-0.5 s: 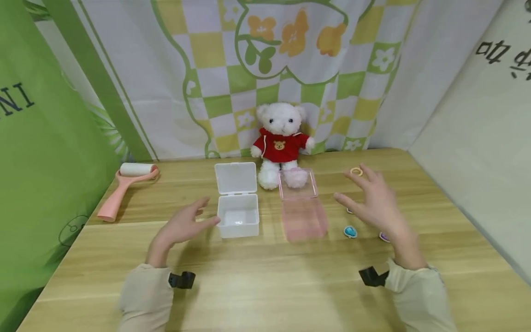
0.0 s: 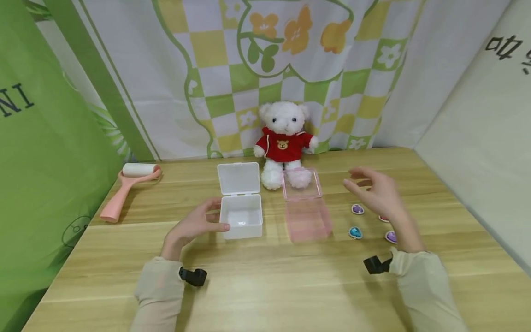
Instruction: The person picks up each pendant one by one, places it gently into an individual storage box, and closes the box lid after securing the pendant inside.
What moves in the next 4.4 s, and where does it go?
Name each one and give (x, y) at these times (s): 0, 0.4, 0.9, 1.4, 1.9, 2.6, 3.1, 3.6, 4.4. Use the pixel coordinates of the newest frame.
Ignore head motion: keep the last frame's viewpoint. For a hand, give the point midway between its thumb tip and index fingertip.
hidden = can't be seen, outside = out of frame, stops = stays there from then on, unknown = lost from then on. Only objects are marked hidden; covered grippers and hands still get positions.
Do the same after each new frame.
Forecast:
purple gem pendant: (358, 209) (358, 209) (358, 209) (356, 207) (356, 207) (351, 197) (320, 188) (291, 186) (249, 195)
right hand: (350, 176) (353, 187) (356, 197) (358, 206) (357, 209) (351, 200) (323, 192) (295, 191) (254, 199)

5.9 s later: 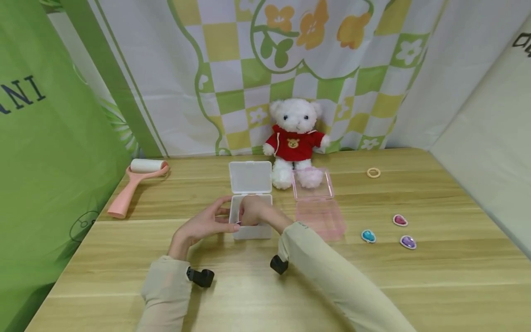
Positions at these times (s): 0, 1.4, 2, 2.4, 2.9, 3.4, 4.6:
right hand: (251, 221) (247, 209) (289, 191) (320, 194) (357, 199) (391, 206) (398, 219)

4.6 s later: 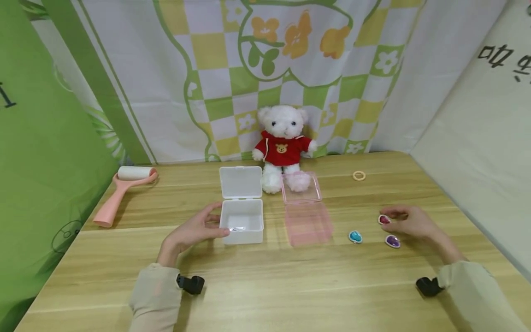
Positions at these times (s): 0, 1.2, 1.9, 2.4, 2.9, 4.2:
pink-red gem pendant: (384, 219) (362, 206) (312, 189) (282, 189) (257, 196) hidden
right hand: (383, 218) (363, 206) (314, 192) (285, 192) (259, 200) (245, 223)

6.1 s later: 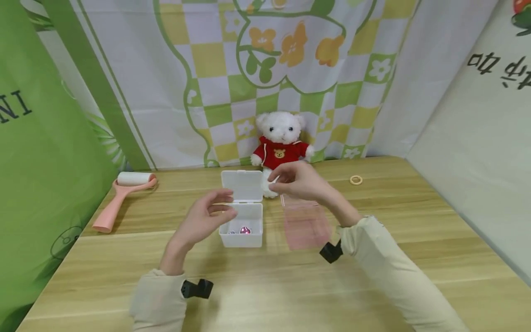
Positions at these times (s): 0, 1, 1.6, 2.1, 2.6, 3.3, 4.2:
blue gem pendant: (353, 240) (353, 240) (353, 239) (354, 239) (353, 240) (350, 229) (321, 206)
left hand: (240, 203) (298, 221) (302, 223) (300, 223) stops
right hand: (274, 187) (352, 217) (355, 231) (355, 240) (354, 242) (351, 231) (324, 210)

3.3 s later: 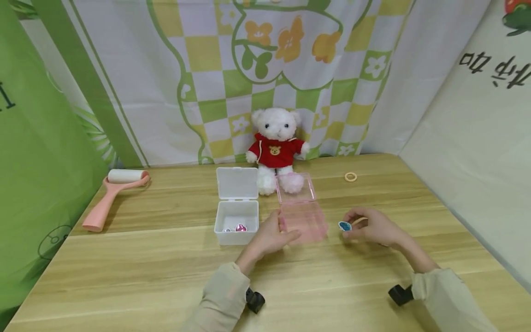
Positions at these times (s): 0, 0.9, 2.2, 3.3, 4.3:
blue gem pendant: (345, 226) (317, 203) (288, 222) hidden (290, 229)
right hand: (346, 228) (320, 207) (295, 225) unknown

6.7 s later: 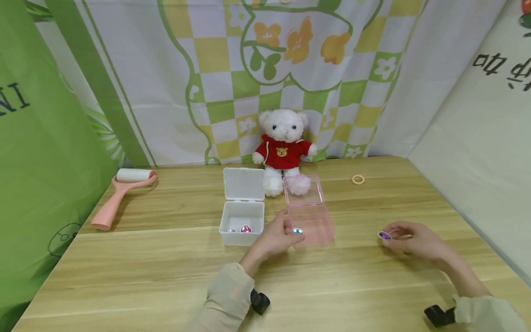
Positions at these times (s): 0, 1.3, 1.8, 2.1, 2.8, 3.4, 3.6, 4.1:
purple gem pendant: (385, 236) (323, 209) (308, 215) (307, 220) (307, 228) stops
right hand: (384, 235) (326, 211) (313, 217) (311, 225) (314, 229) (314, 227) (312, 223) (308, 202)

